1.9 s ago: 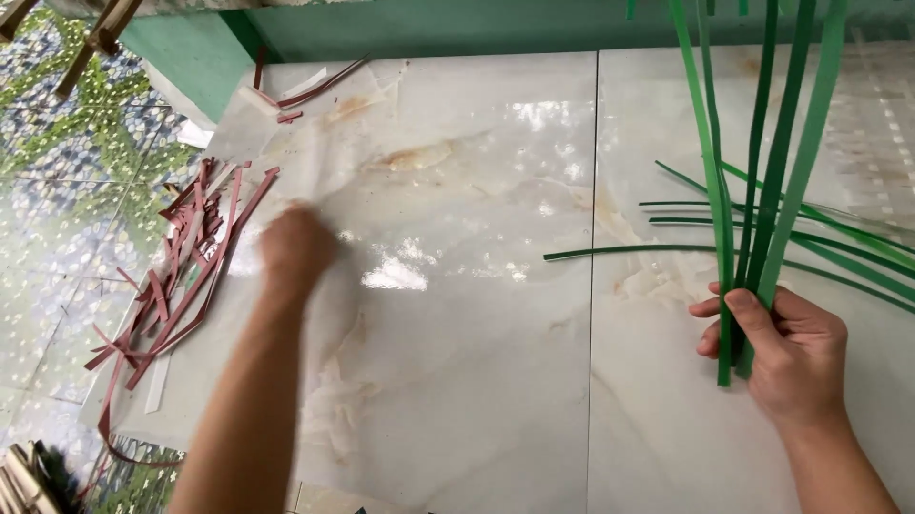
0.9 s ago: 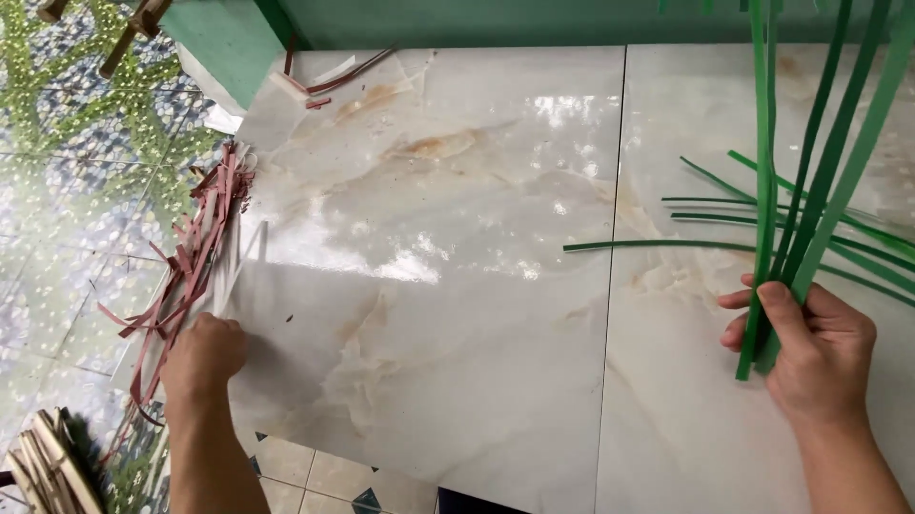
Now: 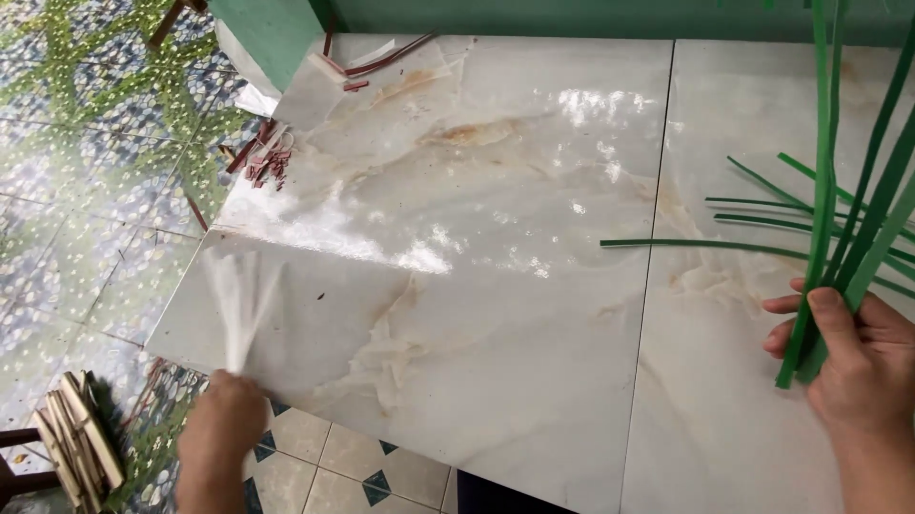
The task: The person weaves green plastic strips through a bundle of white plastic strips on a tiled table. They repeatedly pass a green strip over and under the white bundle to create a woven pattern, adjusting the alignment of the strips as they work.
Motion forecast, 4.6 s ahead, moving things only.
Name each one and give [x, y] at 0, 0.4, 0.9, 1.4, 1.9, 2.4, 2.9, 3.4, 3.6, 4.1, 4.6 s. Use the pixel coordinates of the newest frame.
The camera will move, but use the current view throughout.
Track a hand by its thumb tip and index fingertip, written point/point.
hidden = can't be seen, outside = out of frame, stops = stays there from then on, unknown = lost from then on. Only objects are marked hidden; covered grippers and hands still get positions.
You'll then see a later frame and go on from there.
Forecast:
bundle of white plastic strips: [237, 350] [223, 239] [222, 194] [336, 128] [373, 117] [335, 128] [304, 128] [322, 116] [355, 135] [371, 164] [196, 359]
bundle of green plastic strips: [855, 186] [857, 191] [850, 195] [825, 192] [821, 195] [821, 191] [825, 194] [825, 193] [827, 194] [838, 185] [843, 186]
single wide green plastic strip: [901, 207] [891, 241] [886, 238] [880, 193] [874, 203] [875, 197] [880, 199] [878, 198] [880, 198] [896, 186] [900, 187]
curved dark red strip scrap: [390, 59] [390, 59] [390, 59] [390, 59] [390, 59] [390, 59] [375, 80] [370, 84] [334, 88] hidden hidden
left hand: [239, 380]/[237, 397] [221, 270]/[214, 272] [231, 217]/[212, 210] [357, 140]/[345, 123] [369, 144]/[373, 135] [339, 146]/[337, 144] [311, 151]/[301, 144] [320, 144]/[317, 140] [384, 166]/[355, 145] [377, 203]/[388, 166] [204, 398]/[183, 393]
right hand: [819, 286]/[795, 283] [822, 288]/[800, 286] [820, 288]/[799, 289] [799, 297]/[779, 303] [798, 296]/[777, 299] [793, 297]/[774, 304] [797, 293]/[779, 296] [796, 296]/[777, 298] [798, 295]/[781, 299] [803, 293]/[784, 296] [809, 291]/[787, 293]

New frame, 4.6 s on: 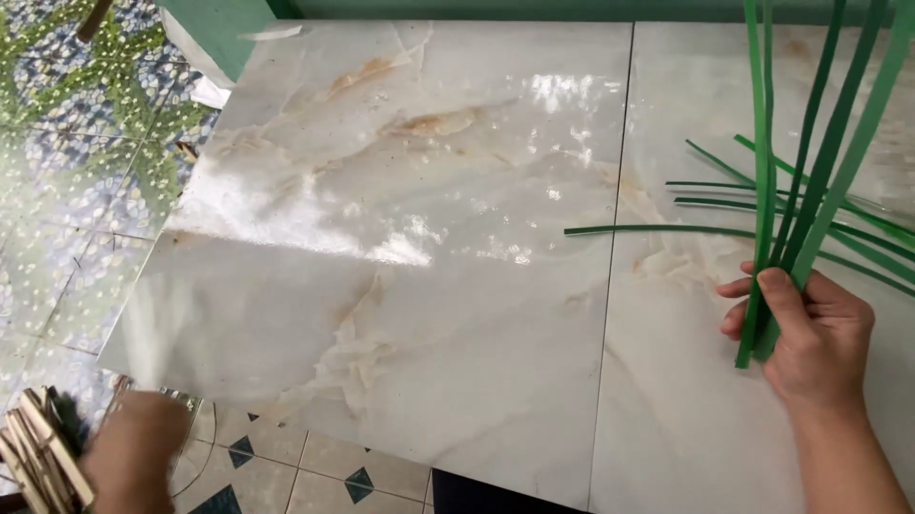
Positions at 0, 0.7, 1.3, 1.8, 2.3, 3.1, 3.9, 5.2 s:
bundle of white plastic strips: [152, 371] [504, 203] [498, 239] stops
bundle of green plastic strips: [795, 164] [806, 160] [832, 145] [789, 152] [769, 156] [799, 163] [808, 169] [790, 175]
single wide green plastic strip: [848, 164] [851, 163] [888, 149] [804, 152] [784, 158] hidden [864, 177] [811, 185]
left hand: [161, 413]/[139, 408] [501, 240]/[494, 234] [672, 200]/[626, 159] [822, 252]/[818, 261] [815, 260]/[800, 273] [806, 259]/[791, 289] [799, 255]/[763, 286] [816, 278]/[777, 285]
right hand: [766, 270]/[745, 272] [775, 270]/[754, 267] [790, 279]/[763, 280] [770, 301]/[743, 323] [772, 294]/[736, 326] [784, 298]/[768, 305] [802, 299]/[794, 292] [789, 308]/[780, 303]

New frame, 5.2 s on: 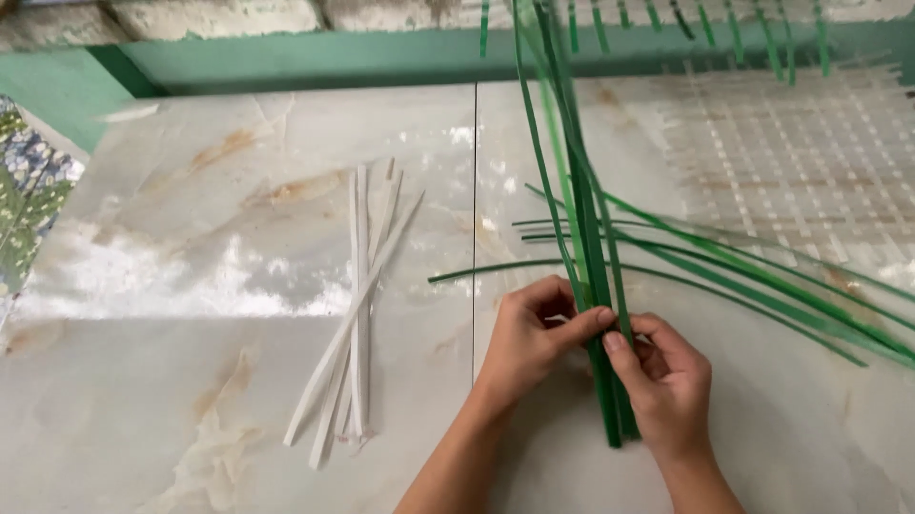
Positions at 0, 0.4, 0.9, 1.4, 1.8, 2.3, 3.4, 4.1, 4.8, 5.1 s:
single wide green plastic strip: [608, 226] [617, 218] [626, 223] [627, 225] [630, 226] [650, 220] [622, 230] [613, 229] [607, 234] [604, 234]
left hand: [611, 314]/[584, 324] [611, 315]/[571, 332] [613, 324]/[604, 328] [611, 324]/[597, 337] [612, 319]/[593, 338] [612, 320]/[592, 340] [600, 312]/[562, 337] [592, 308]/[559, 332] stops
right hand: [611, 339]/[606, 334] [610, 339]/[605, 327] [614, 339]/[608, 323] [616, 341]/[610, 331] [618, 338]/[615, 346] [623, 338]/[621, 355] [603, 345]/[600, 345] [600, 345]/[601, 352] [597, 347]/[594, 338] [590, 354]/[591, 339]

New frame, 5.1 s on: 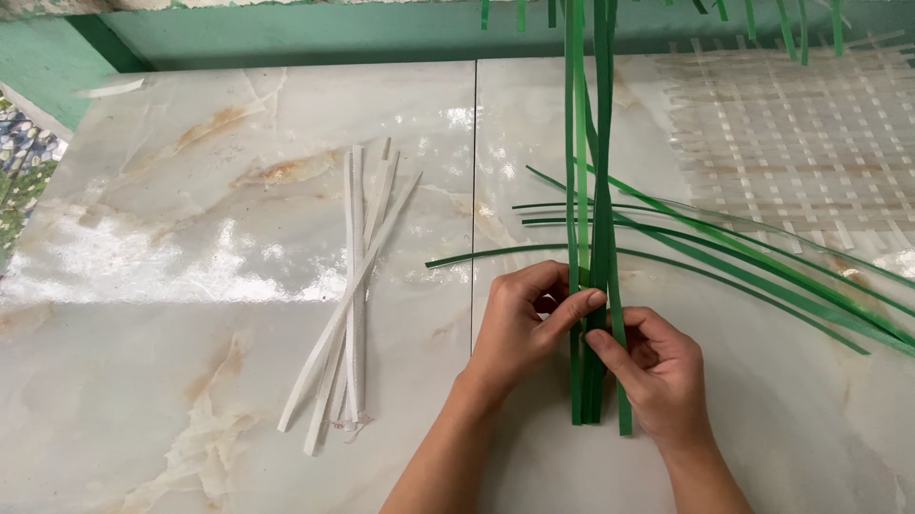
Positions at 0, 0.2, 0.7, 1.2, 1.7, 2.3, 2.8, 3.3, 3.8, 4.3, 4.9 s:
bundle of green plastic strips: [590, 208] [590, 209] [586, 209] [585, 208] [575, 182] [597, 195] [603, 205] stops
single wide green plastic strip: [609, 217] [608, 218] [610, 217] [609, 216] [613, 209] [620, 207] [621, 213] [615, 217] [620, 217] [621, 217] [625, 207]
left hand: [601, 294]/[555, 316] [605, 298]/[577, 314] [596, 291]/[550, 313] [600, 293]/[559, 316] [594, 303]/[581, 312] [608, 294]/[563, 318] [609, 296]/[560, 321] [607, 297]/[560, 321] [604, 295]/[552, 321] [606, 298]/[571, 324] [606, 303]/[569, 326]
right hand: [593, 340]/[593, 325] [594, 339]/[591, 317] [595, 335]/[592, 323] [594, 337]/[593, 327] [597, 328]/[607, 343] [629, 326]/[616, 352] [623, 325]/[618, 358] [621, 326]/[618, 360] [619, 320]/[624, 359] [618, 322]/[617, 357] [614, 323]/[607, 350]

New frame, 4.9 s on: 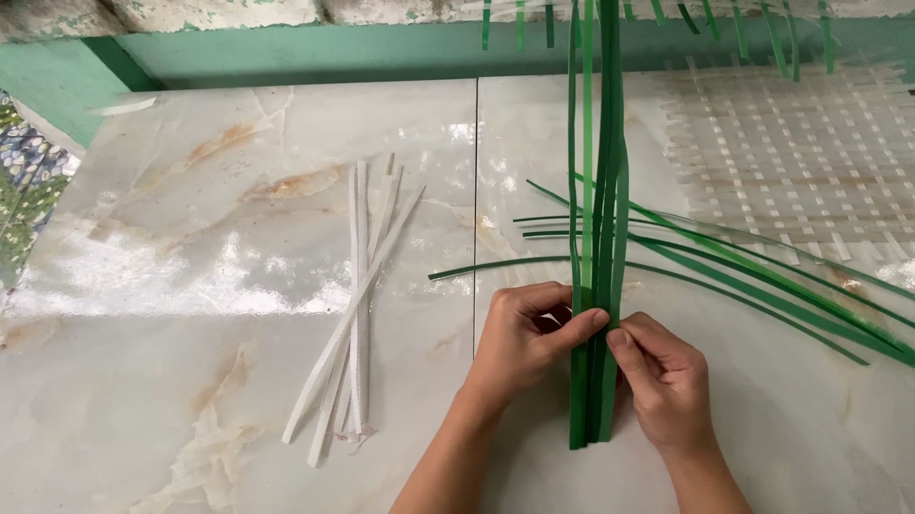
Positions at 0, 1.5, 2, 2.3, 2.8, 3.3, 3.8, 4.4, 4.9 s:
bundle of green plastic strips: [595, 221] [500, 315] [484, 309] [478, 282] stops
single wide green plastic strip: [622, 221] [737, 209] [679, 215] [597, 245] [562, 221] [578, 222] [591, 230] [566, 204] [552, 212]
left hand: [604, 314]/[569, 337] [522, 334]/[493, 369] [494, 328]/[477, 340] [531, 312]/[531, 308] [577, 285]/[567, 310] [581, 300]/[579, 309] [589, 309]/[582, 317] [581, 300]/[577, 311] [565, 294]/[561, 312]
right hand: [613, 334]/[607, 360] [676, 320]/[653, 332] [634, 337]/[612, 346] [595, 360]/[571, 361] [602, 356]/[584, 353] [589, 361]/[584, 364] [584, 366]/[591, 373] [593, 360]/[598, 375] [573, 360]/[570, 367]

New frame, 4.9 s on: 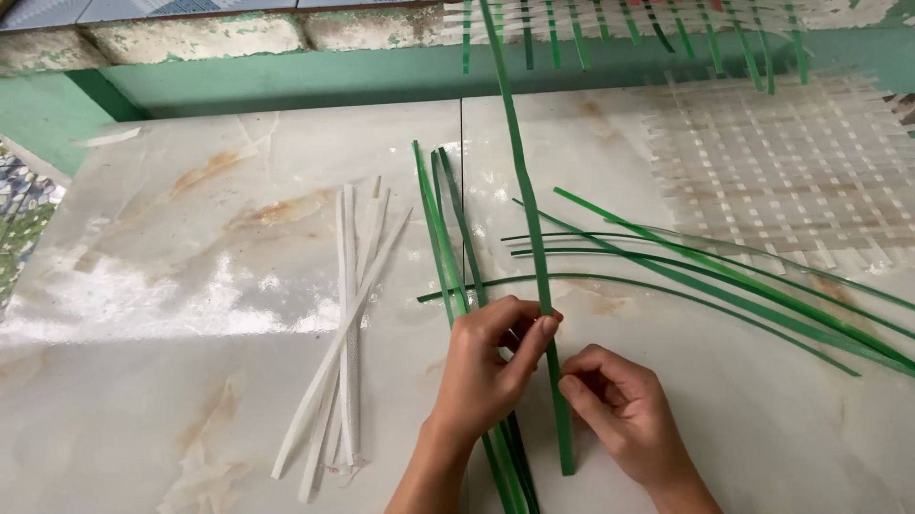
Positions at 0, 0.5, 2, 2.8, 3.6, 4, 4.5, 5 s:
single wide green plastic strip: [536, 236] [483, 226] [488, 229] [404, 201] [487, 239] [504, 252] [500, 276] [500, 283]
left hand: [553, 318]/[549, 336] [535, 306]/[520, 336] [538, 322]/[525, 356] [512, 322]/[517, 351] [534, 327]/[520, 353] [532, 332]/[518, 365] [520, 319]/[504, 360] [513, 313]/[494, 356]
right hand: [564, 383]/[562, 390] [585, 367]/[582, 379] [575, 387]/[579, 392] [569, 384]/[567, 389] [572, 380]/[576, 399] [568, 407]/[573, 423] [569, 411]/[582, 441] [572, 409]/[583, 440]

